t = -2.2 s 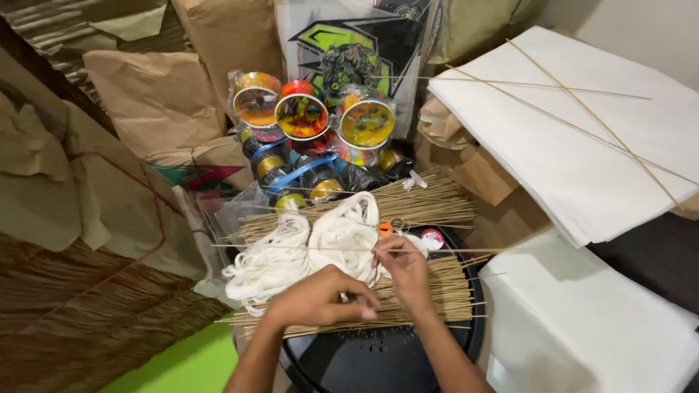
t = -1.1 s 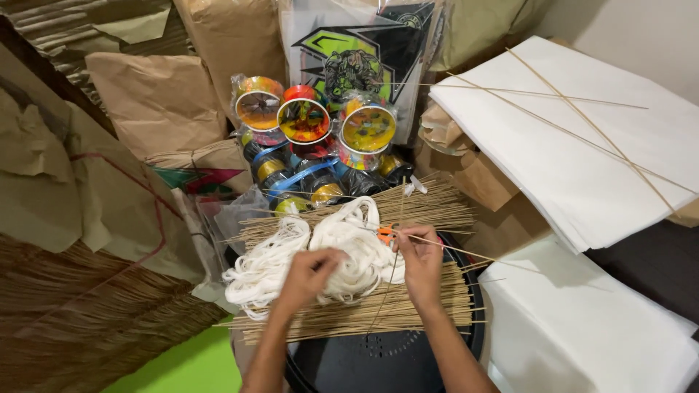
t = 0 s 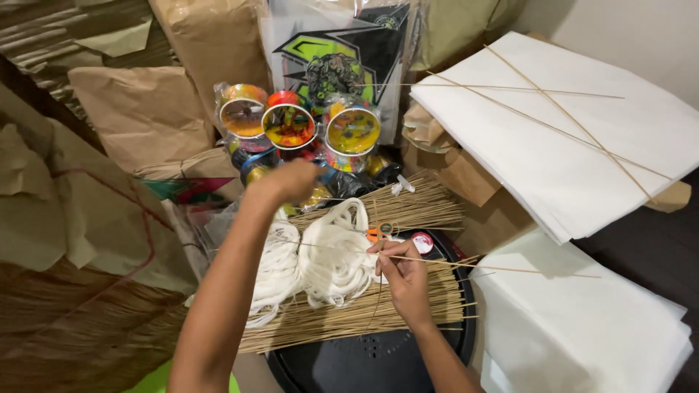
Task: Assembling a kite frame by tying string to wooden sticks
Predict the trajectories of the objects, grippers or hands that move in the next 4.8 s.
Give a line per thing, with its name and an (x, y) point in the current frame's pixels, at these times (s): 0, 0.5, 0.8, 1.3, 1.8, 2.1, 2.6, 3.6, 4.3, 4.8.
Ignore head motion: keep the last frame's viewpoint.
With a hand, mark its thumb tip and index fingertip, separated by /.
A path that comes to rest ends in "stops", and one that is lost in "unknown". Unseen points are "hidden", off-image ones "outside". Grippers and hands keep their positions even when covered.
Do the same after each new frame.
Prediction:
crossed wooden stick kite frame: (383, 255) (383, 253) (373, 254) (364, 269) (373, 248) (372, 253) (381, 233) (380, 246) (364, 263) (369, 255)
left hand: (315, 188)/(317, 187) (350, 245)/(350, 244) (360, 234)/(356, 235) (377, 197)/(379, 174) (356, 270)/(355, 249) (369, 254)/(382, 238) (363, 275)/(371, 273) (283, 130)/(280, 127) (358, 170)/(351, 161) (356, 298)/(360, 292)
right hand: (382, 256)/(386, 256) (383, 254)/(388, 254) (372, 255)/(375, 255) (366, 269)/(369, 272) (373, 249)/(375, 247) (372, 255)/(371, 251) (381, 234)/(384, 232) (380, 247)/(383, 246) (364, 263)/(367, 264) (368, 257)/(372, 254)

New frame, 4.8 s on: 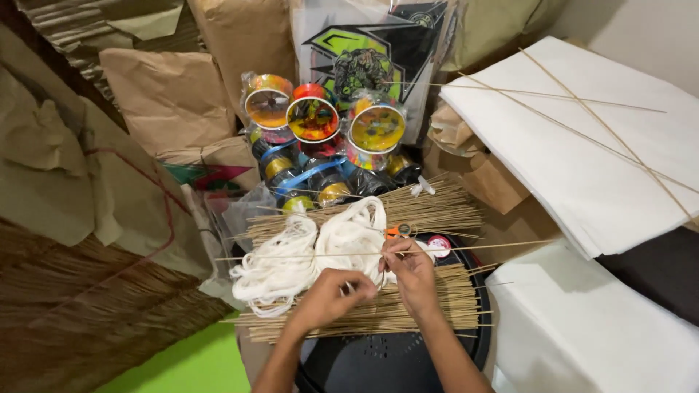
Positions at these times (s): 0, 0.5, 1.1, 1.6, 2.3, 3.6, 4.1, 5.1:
crossed wooden stick kite frame: (388, 253) (389, 256) (384, 253) (384, 249) (382, 250) (383, 249) (381, 253) (374, 249)
left hand: (373, 295)/(377, 290) (389, 256)/(394, 253) (375, 256)/(384, 257) (384, 262)/(386, 262) (382, 263)/(384, 264) (384, 262)/(383, 264) (384, 264)/(383, 266) (378, 258)/(377, 262)

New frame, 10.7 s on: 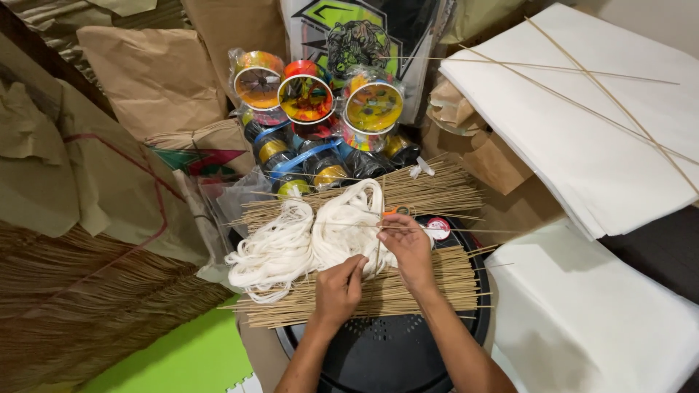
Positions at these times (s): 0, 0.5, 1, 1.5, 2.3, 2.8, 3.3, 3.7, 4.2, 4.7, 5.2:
crossed wooden stick kite frame: (381, 227) (406, 227) (396, 234) (368, 251) (377, 243) (380, 242) (390, 228) (400, 221) (386, 235) (388, 257) (423, 241)
left hand: (362, 265)/(366, 256) (289, 190)/(291, 190) (304, 119)/(301, 118) (427, 104)/(418, 103) (384, 293)/(389, 289) (370, 248)/(377, 211) (375, 252)/(381, 253) (341, 234)/(349, 227) (402, 177)/(394, 184) (392, 162)/(395, 161) (355, 199)/(359, 200)
right hand: (378, 236)/(385, 219) (405, 234)/(417, 218) (393, 241)/(405, 224) (364, 258)/(372, 245) (374, 252)/(386, 233) (381, 247)/(397, 229) (389, 238)/(408, 224) (396, 230)/(403, 214) (383, 241)/(379, 231) (383, 263)/(387, 254) (422, 249)/(424, 235)

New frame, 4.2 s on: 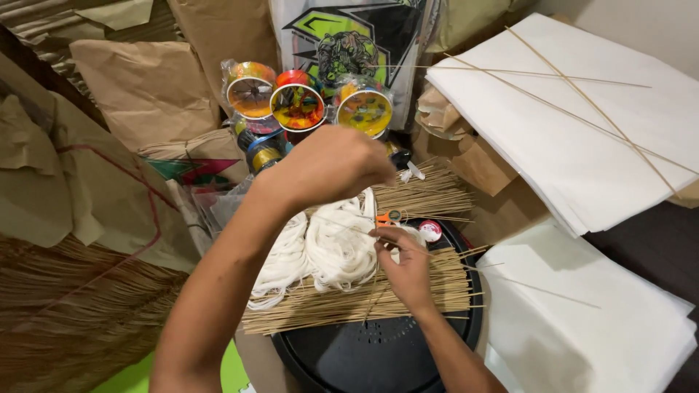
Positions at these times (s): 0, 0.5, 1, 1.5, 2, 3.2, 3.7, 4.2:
crossed wooden stick kite frame: (379, 237) (381, 258) (416, 243) (414, 219) (399, 225) (405, 219) (405, 214) (390, 220)
left hand: (391, 179)/(384, 186) (382, 166)/(385, 165) (347, 203)/(352, 204) (337, 211)/(342, 208) (367, 153)/(370, 159) (299, 132)/(308, 133) (352, 190)/(342, 201) (354, 180)/(366, 190)
right hand: (376, 243)/(372, 234) (377, 265)/(380, 255) (415, 250)/(416, 236) (411, 222)/(416, 208) (398, 234)/(397, 221) (401, 226)/(405, 212) (402, 221)/(406, 202) (387, 223)/(385, 215)

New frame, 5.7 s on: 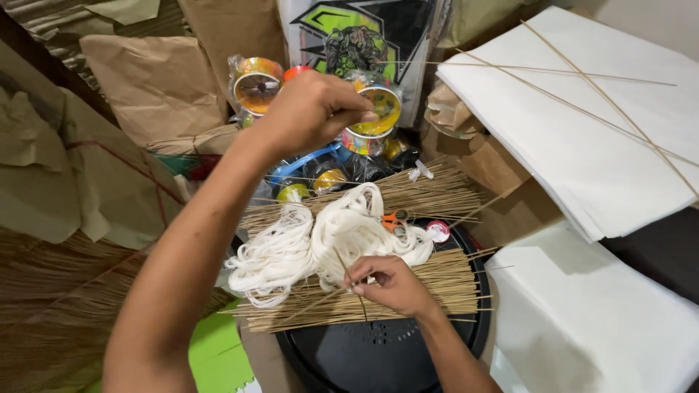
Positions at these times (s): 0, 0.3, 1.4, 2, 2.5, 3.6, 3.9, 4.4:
crossed wooden stick kite frame: (355, 283) (395, 278) (395, 236) (369, 236) (403, 254) (394, 235) (382, 250) (415, 249)
left hand: (374, 118)/(377, 117) (335, 150)/(331, 156) (332, 150)/(347, 150) (432, 165)/(442, 169) (335, 120)/(340, 121) (392, 232)/(402, 240) (387, 121)/(395, 121) (321, 133)/(325, 129)
right hand: (353, 289)/(351, 284) (393, 283)/(396, 278) (391, 246)/(396, 235) (372, 244)/(369, 235) (397, 263)/(404, 254) (379, 236)/(382, 226) (377, 257)/(382, 249) (412, 256)/(424, 248)

